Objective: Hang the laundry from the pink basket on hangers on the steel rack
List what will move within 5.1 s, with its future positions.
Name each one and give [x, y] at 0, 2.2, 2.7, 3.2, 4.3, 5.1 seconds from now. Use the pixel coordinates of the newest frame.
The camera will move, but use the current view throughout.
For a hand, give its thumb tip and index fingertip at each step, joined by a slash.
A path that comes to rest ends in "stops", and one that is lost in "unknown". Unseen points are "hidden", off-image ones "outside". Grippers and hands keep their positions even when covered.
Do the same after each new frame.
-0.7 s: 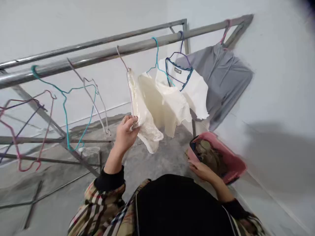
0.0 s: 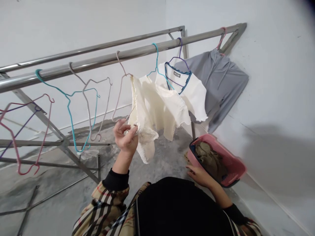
cream lace garment: [142, 125] hidden [236, 143] stops
cream short-sleeved top: [165, 108] [167, 97] [173, 112] [175, 125] [276, 129] [227, 144]
left hand: [134, 129]/[136, 129] [180, 102]/[171, 100] [176, 112]/[168, 120] [174, 122]/[169, 130] [208, 94]/[184, 82] [216, 80]/[195, 81]

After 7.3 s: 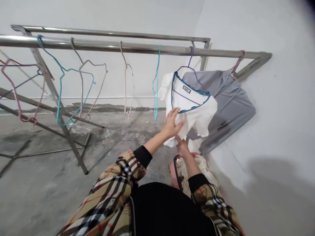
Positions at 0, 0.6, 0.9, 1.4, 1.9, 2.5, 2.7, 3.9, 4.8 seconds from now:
white top with blue trim: [188, 108] [189, 115] [183, 120] [184, 119] [181, 121] [180, 121] [181, 121] [183, 117] [183, 117]
left hand: [184, 122]/[181, 110] [155, 131]/[156, 133] [137, 126]/[138, 129] [124, 118]/[126, 121] [139, 130]/[140, 132] [135, 127]/[135, 130] [135, 126]/[135, 129] [156, 144]/[158, 140] [152, 136]/[153, 136]
right hand: [176, 134]/[175, 131] [184, 148]/[182, 146] [207, 150]/[205, 150] [224, 150]/[223, 149] [197, 158]/[196, 154] [204, 156]/[201, 156] [204, 156]/[202, 156] [184, 152]/[183, 151] [193, 138]/[192, 137]

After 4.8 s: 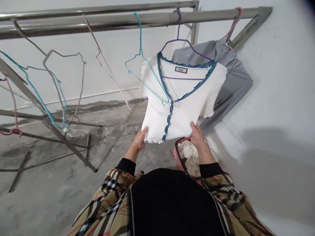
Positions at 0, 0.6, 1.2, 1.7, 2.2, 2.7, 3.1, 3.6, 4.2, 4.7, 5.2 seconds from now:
white top with blue trim: [177, 102] [177, 107] [180, 115] [175, 108] [170, 112] [166, 138] [164, 161] [153, 159] [123, 175] [88, 192] [35, 212]
left hand: [149, 127]/[151, 127] [142, 122]/[141, 123] [192, 96]/[181, 78] [185, 84]/[174, 88] [170, 76]/[161, 91] [174, 108]/[167, 113] [170, 147]/[166, 148] [155, 166]/[154, 151] [125, 175]/[128, 169] [84, 197]/[85, 192] outside
right hand: [191, 122]/[189, 121] [198, 126]/[195, 125] [173, 142]/[174, 144] [173, 142]/[174, 145] [173, 142]/[170, 141] [172, 147]/[166, 144] [171, 150]/[167, 152] [152, 158]/[152, 157] [115, 183]/[120, 183] [67, 193]/[77, 196] [54, 185]/[65, 185]

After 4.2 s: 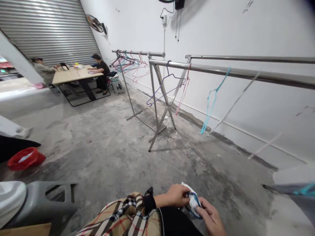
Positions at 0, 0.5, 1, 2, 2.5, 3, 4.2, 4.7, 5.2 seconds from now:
white top with blue trim: [193, 201] [166, 175] [146, 151] [126, 153] [128, 151] [134, 147] [135, 150] [132, 156] [135, 152]
purple wire hanger: [165, 85] [165, 85] [165, 85] [162, 83] [166, 126] [161, 163] hidden [156, 159] [158, 154]
left hand: [188, 200]/[192, 197] [154, 168]/[156, 166] [129, 140]/[131, 141] [126, 149]/[124, 148] [131, 144]/[129, 146] [135, 139]/[139, 141] [148, 158]/[150, 157] [140, 150]/[140, 150] [138, 150]/[141, 150]
right hand: [194, 205]/[191, 208] [171, 169]/[169, 174] [162, 150]/[162, 155] [153, 82]/[157, 82] [160, 137]/[163, 139] [167, 157]/[167, 164] unknown

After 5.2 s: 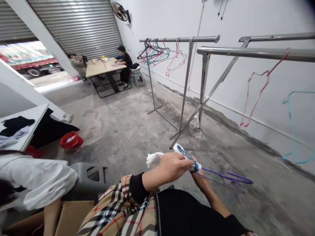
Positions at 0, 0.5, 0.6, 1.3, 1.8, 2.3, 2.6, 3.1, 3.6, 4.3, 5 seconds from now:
white top with blue trim: [177, 161] [181, 172] [179, 172] [188, 170] [188, 158] [186, 157] [191, 155] [197, 167] [199, 165] [200, 173] [201, 153]
purple wire hanger: [219, 177] [229, 192] [224, 183] [209, 162] [194, 150] [190, 142] [198, 148] [202, 152] [205, 153] [212, 154] [208, 138]
left hand: [191, 166]/[192, 164] [190, 168]/[192, 165] [186, 163]/[188, 160] [180, 157]/[182, 152] [173, 145]/[174, 142] [174, 140]/[174, 139] [179, 143]/[180, 142] [184, 140]/[186, 137] [192, 140]/[189, 139] [178, 136]/[179, 132] [209, 161]/[209, 154]
right hand: [188, 165]/[188, 160] [192, 178]/[193, 178] [198, 181]/[196, 178] [216, 178]/[213, 172] [226, 174]/[228, 160] [231, 188]/[223, 178] [236, 173]/[233, 164] [242, 184]/[234, 186] [242, 191]/[231, 186] [252, 199]/[240, 191] [229, 174]/[222, 171]

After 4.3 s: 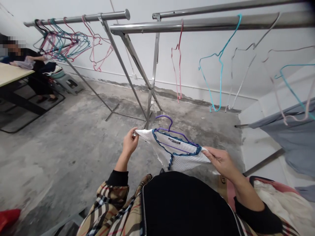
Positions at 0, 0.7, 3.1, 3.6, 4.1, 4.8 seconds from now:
white top with blue trim: [172, 152] [166, 135] [164, 103] stops
purple wire hanger: [171, 134] [163, 122] hidden hidden hidden hidden
left hand: [139, 134]/[139, 129] [170, 143]/[169, 136] [194, 165]/[193, 162] [223, 183]/[215, 179] [241, 190]/[232, 185] [272, 185]/[272, 185]
right hand: [204, 152]/[197, 150] [186, 143]/[182, 143] unknown

